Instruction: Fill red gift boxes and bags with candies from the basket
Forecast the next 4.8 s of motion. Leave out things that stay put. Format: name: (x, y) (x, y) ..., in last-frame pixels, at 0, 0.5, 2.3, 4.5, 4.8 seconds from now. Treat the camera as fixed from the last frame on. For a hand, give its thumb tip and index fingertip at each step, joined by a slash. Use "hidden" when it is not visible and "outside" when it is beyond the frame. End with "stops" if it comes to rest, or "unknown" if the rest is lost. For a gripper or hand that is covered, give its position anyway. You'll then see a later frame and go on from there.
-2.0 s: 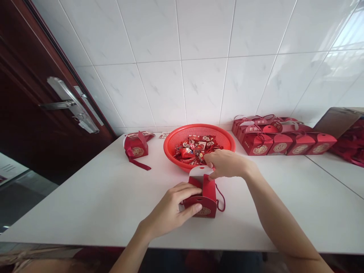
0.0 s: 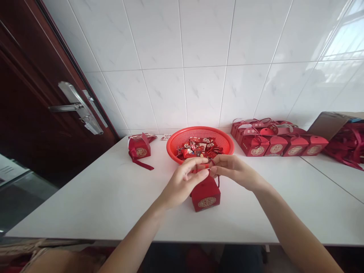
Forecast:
red gift box with cord handle: hidden (232, 194) (305, 151) (300, 150) (300, 150)
red gift box: (139, 147) (139, 147) (139, 147) hidden (147, 156)
dark red ribbon: (142, 164) (142, 164) (142, 164) (142, 164) (149, 172)
left hand: (207, 170)/(210, 161) (234, 175)/(237, 156) (185, 190)/(187, 188) unknown
right hand: (210, 169)/(213, 172) (223, 164)/(226, 170) (297, 160)/(303, 167) (207, 203)/(212, 204) (208, 203)/(212, 206)

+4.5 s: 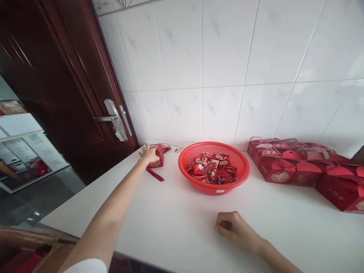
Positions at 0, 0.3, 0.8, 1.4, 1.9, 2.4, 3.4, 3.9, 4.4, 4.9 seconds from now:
red gift box: hidden (161, 166) (191, 208) (191, 210) (190, 204) stops
dark red ribbon: (154, 174) (160, 183) (193, 223) (189, 232) (164, 210) (209, 221) (219, 214) (301, 150) (359, 173) outside
right hand: (216, 230)/(222, 234) (217, 231)/(222, 236) (207, 217)/(208, 211) (206, 200)/(207, 196) (207, 204)/(209, 203) (200, 257)/(202, 257) (223, 232)/(221, 226) (297, 148)/(301, 154) (320, 165)/(326, 160) (207, 197)/(201, 197)

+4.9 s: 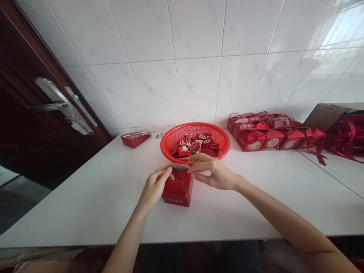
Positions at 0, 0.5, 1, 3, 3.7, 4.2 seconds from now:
red gift box: (178, 187) (184, 198) (179, 201) (196, 188) stops
left hand: (172, 168)/(172, 182) (183, 183)/(189, 183) (168, 184)/(178, 174) unknown
right hand: (193, 176)/(187, 176) (185, 191)/(185, 187) (196, 197)/(196, 192) (200, 152)/(203, 157) (210, 154)/(205, 156) (208, 145)/(205, 140)

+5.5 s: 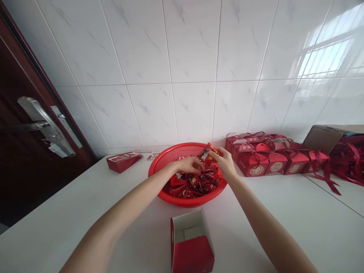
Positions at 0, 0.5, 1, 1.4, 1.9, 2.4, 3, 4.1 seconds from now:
handful of red wrapped candies: (209, 154) (209, 151) (205, 154) (206, 156) (208, 159) (209, 159) (208, 159) (204, 159)
left hand: (201, 175)/(205, 173) (207, 168)/(199, 171) (206, 153)/(204, 153) (202, 160)/(201, 160) (190, 172)/(190, 171) (190, 177)/(190, 176) (192, 161)/(196, 161) (201, 158)/(199, 155)
right hand: (209, 150)/(211, 152) (212, 148)/(213, 149) (203, 155)/(206, 154) (205, 152)/(212, 158) (207, 156)/(213, 158) (208, 157)/(211, 154) (207, 155)/(208, 157) (201, 156)/(205, 160)

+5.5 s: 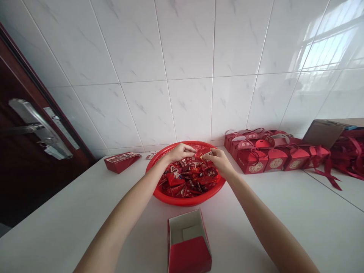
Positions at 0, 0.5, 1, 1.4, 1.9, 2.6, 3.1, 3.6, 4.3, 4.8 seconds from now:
red gift box: (189, 243) (189, 243) (189, 243) (189, 243) (189, 243) (187, 243) (191, 265) (188, 246) (185, 242) (179, 243)
handful of red wrapped candies: (205, 157) (206, 156) (209, 153) (209, 152) (210, 148) (182, 198) (182, 226) (187, 248) stops
small red wrapped candy: hidden hidden hidden (192, 164) (184, 187) hidden hidden hidden hidden hidden
left hand: (196, 156)/(197, 155) (198, 153)/(197, 152) (199, 164)/(196, 165) (193, 172)/(192, 170) (188, 193)/(188, 186) (176, 223)/(180, 222) (193, 265)/(190, 217) (187, 249)/(180, 199) (182, 249)/(174, 197) (167, 223)/(166, 203)
right hand: (202, 155)/(206, 157) (201, 156)/(203, 152) (206, 151)/(210, 150) (206, 151)/(210, 150) (209, 146)/(212, 144) (189, 202)/(180, 195) (187, 218)/(180, 228) (184, 196)/(176, 199) (183, 199)/(175, 201) (189, 247)/(200, 233)

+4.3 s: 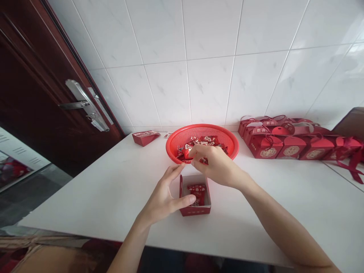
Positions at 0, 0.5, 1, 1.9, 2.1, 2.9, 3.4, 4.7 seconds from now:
red gift box: (195, 196) (191, 196) (195, 198) (205, 197) (205, 197) (213, 199) (215, 191) (250, 179)
left hand: (194, 195)/(188, 163) (183, 179)/(182, 167) (180, 192)/(186, 182) (196, 192)/(195, 180) (198, 193)/(195, 179) (210, 202)/(206, 189) (213, 191)/(208, 182) (207, 205)/(208, 188)
right hand: (197, 163)/(191, 163) (199, 194)/(208, 189) (208, 187)/(209, 181) (209, 188)/(205, 183) (212, 192)/(211, 185) (218, 185)/(216, 192) (218, 177)/(213, 184) (261, 184)/(247, 171)

